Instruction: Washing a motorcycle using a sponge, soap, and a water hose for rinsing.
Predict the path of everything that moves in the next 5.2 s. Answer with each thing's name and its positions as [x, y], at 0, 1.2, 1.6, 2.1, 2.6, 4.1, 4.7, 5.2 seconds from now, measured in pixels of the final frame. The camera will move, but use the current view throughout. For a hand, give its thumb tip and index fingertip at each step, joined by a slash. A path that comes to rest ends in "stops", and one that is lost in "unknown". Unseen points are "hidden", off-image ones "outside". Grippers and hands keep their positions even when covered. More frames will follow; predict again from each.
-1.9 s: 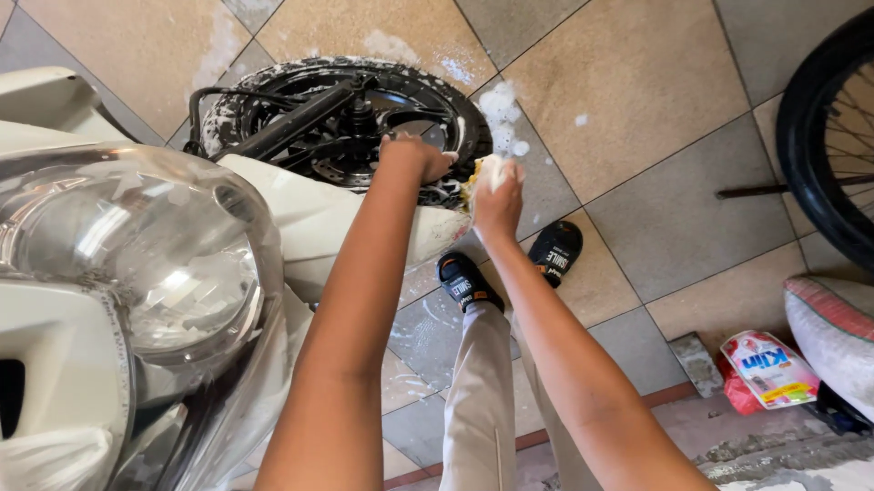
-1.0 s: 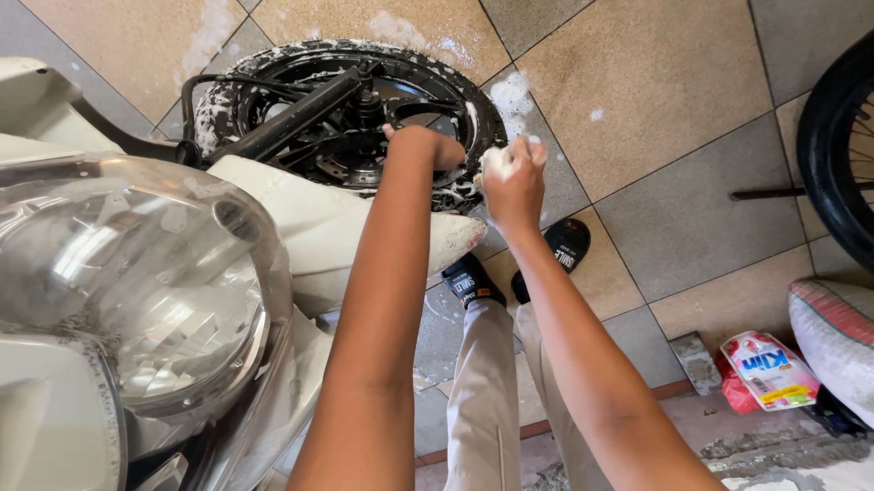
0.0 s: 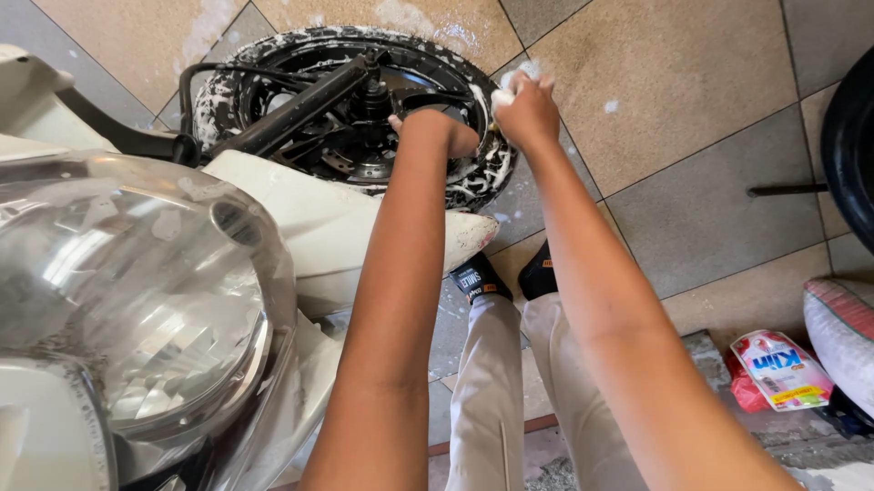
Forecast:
soapy yellow sponge: [505, 95] [512, 201] [585, 185] [586, 213] [578, 241] [503, 139] [517, 180] [509, 111]
black motorcycle front wheel: [358, 120] [360, 123] [360, 129] [357, 129] [371, 136] [359, 135] [359, 128] [347, 129]
left hand: [473, 148]/[458, 132] [478, 134]/[447, 132] [528, 161]/[480, 150] [513, 175]/[479, 154] [481, 219]/[449, 198] [457, 187]/[458, 184] [466, 181]/[460, 175] [454, 171]/[453, 169]
right hand: [505, 106]/[513, 91] [526, 186]/[509, 192] [588, 166]/[574, 180] [588, 192]/[577, 197] [580, 222]/[572, 223] [492, 150]/[504, 126] [512, 187]/[524, 162] [507, 115]/[523, 99]

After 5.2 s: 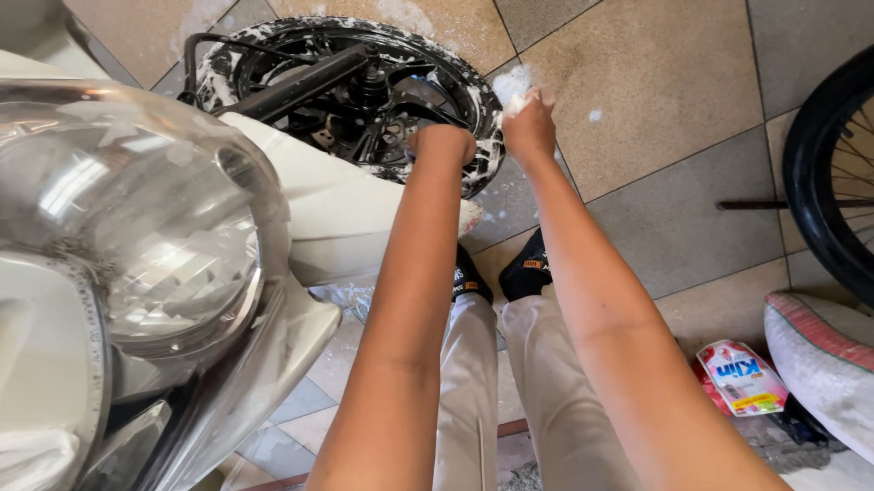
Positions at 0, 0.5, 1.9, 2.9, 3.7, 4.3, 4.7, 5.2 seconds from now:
soapy yellow sponge: [516, 105] [590, 147] [500, 127] [512, 116] [510, 97] [478, 114] [544, 136] [590, 190]
left hand: [459, 159]/[457, 158] [514, 158]/[473, 147] [437, 170]/[433, 172] [443, 159]/[442, 167] [439, 157]/[435, 166] [432, 163]/[427, 169] [425, 137]/[412, 135] [503, 156]/[469, 141]
right hand: [514, 108]/[530, 94] [584, 134]/[596, 132] [495, 128]/[514, 118] [514, 116]/[522, 111] [506, 97]/[516, 106] [473, 114]/[485, 100] [537, 138]/[550, 123] [593, 187]/[608, 176]

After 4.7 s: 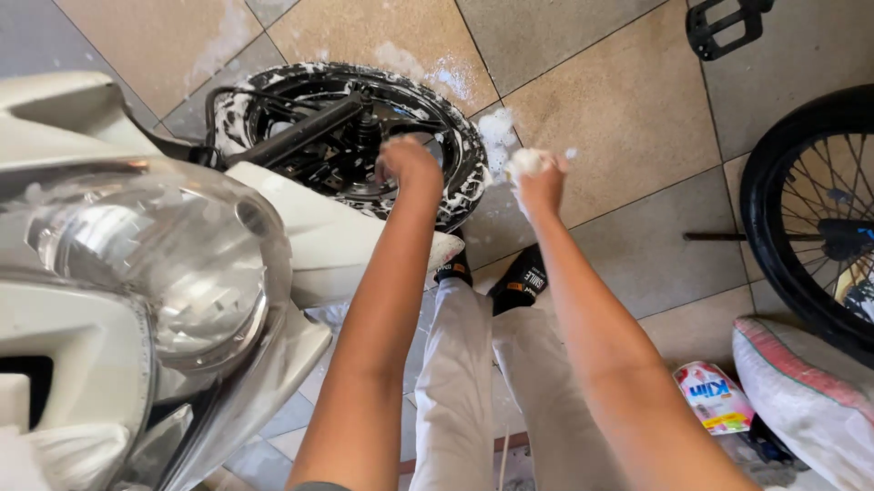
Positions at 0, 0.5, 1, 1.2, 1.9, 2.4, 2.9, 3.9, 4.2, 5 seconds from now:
soapy yellow sponge: [526, 166] [568, 215] [549, 237] [541, 241] [512, 170] [505, 181] [503, 149] [503, 217] [553, 218] [492, 67]
black motorcycle front wheel: [355, 147] [352, 142] [361, 139] [371, 142] [368, 142] [370, 144] [360, 148] [356, 143] [342, 126] [342, 126]
left hand: [418, 165]/[407, 162] [489, 183]/[459, 169] [477, 220]/[440, 198] [478, 208]/[436, 192] [457, 178]/[427, 191] [462, 181]/[450, 186] [460, 191]/[448, 208] [438, 172]/[425, 171] [395, 182]/[356, 166] [399, 193]/[361, 171]
right hand: [520, 168]/[531, 155] [571, 212]/[585, 202] [552, 227]/[564, 223] [550, 229]/[549, 220] [512, 158]/[517, 165] [501, 172]/[514, 175] [497, 145]/[508, 151] [505, 203]/[512, 207] [556, 194]/[563, 196] [483, 80]/[506, 40]

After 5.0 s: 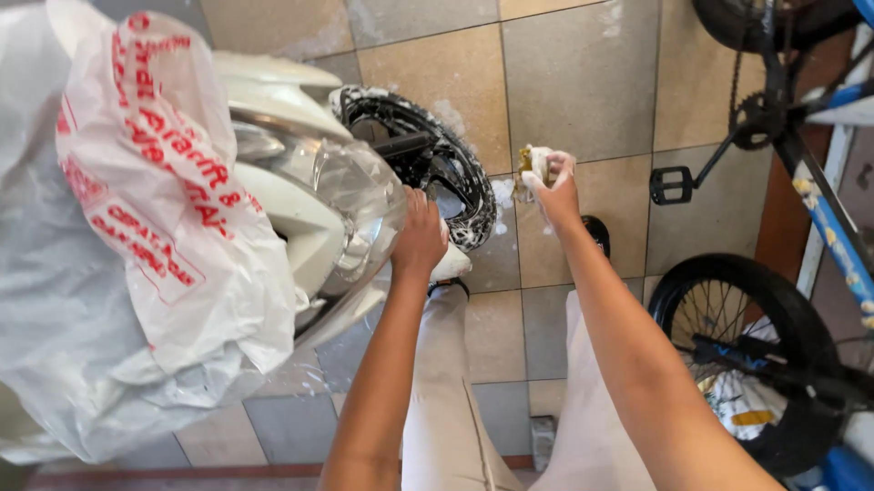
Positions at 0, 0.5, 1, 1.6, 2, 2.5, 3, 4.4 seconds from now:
soapy yellow sponge: [534, 169] [492, 142] [423, 132] [412, 124] [410, 122] [381, 127] [425, 121] [450, 178]
left hand: [445, 227]/[424, 202] [444, 218]/[423, 200] [441, 209]/[412, 178] [435, 200]/[408, 176] [434, 201]/[408, 177] [427, 200]/[419, 194] [423, 199]/[419, 197] [439, 207]/[419, 191]
right hand: [525, 175]/[548, 157] [487, 152]/[502, 122] [419, 139]/[422, 110] [398, 120]/[409, 120] [398, 119]/[405, 121] [368, 122]/[379, 125] [414, 118]/[434, 115] [452, 185]/[450, 175]

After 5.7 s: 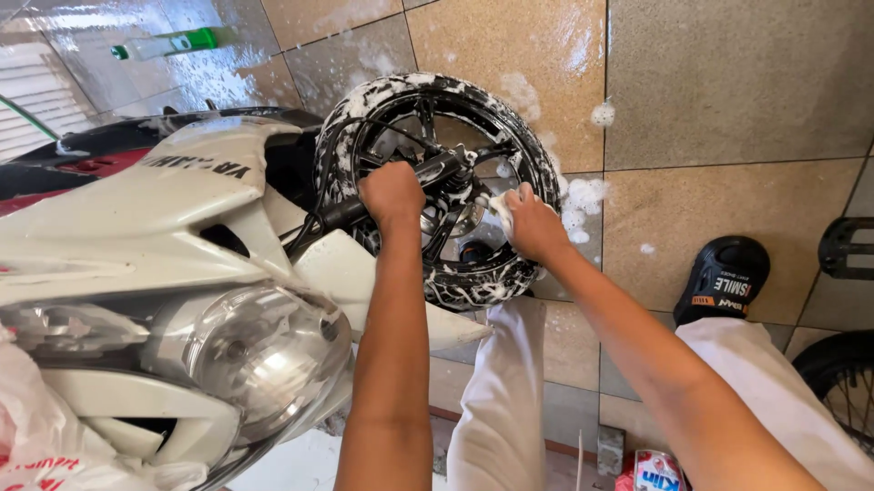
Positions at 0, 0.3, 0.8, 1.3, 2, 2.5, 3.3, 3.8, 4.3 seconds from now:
soapy yellow sponge: [503, 209] [495, 167] [500, 140] [498, 143] [505, 150] [521, 184] [520, 174] [533, 199] [506, 251]
left hand: [400, 182]/[403, 187] [402, 179]/[405, 186] [407, 178]/[408, 186] [413, 175]/[414, 183] [422, 169]/[425, 178] [428, 166]/[432, 176] [434, 166]/[438, 175] [437, 160]/[441, 169] [436, 158]/[439, 164]
right hand: [507, 219]/[510, 203] [494, 175]/[508, 162] [501, 147]/[504, 135] [496, 155]/[500, 131] [508, 166]/[511, 143] [521, 196]/[523, 183] [524, 184]/[525, 169] [531, 214]/[540, 197] [508, 265]/[508, 245]

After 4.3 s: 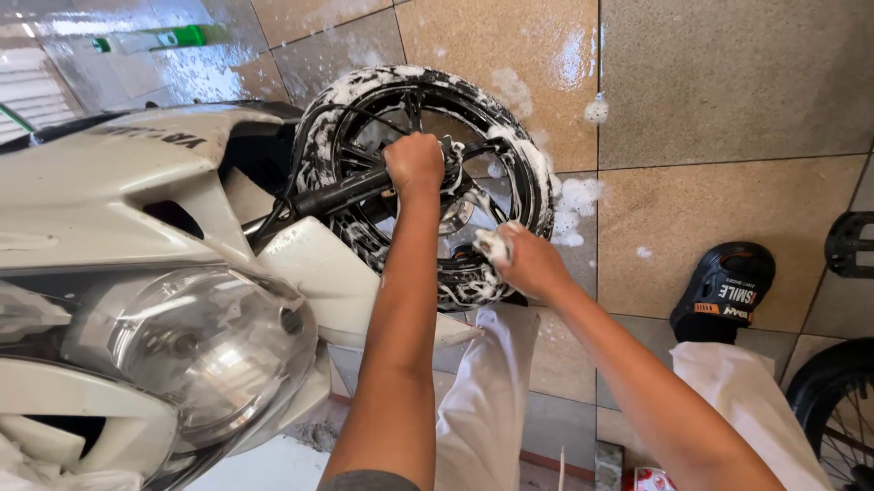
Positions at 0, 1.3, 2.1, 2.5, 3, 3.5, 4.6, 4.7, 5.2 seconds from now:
soapy yellow sponge: [493, 245] [431, 91] [463, 107] [539, 147] [522, 246] [574, 285] [385, 300] [388, 288] [193, 439]
left hand: [422, 149]/[425, 156] [417, 160]/[419, 169] [420, 157]/[421, 166] [423, 150]/[425, 158] [429, 154]/[424, 151] [440, 327]/[409, 280] [388, 420]/[370, 370] [389, 439]/[371, 394] outside
right hand: [495, 260]/[496, 240] [435, 108]/[443, 85] [478, 122]/[480, 125] [537, 166]/[545, 149] [519, 264]/[537, 236] [574, 290]/[581, 255] [369, 335]/[372, 303] [370, 317]/[379, 280] [190, 450]/[190, 439]

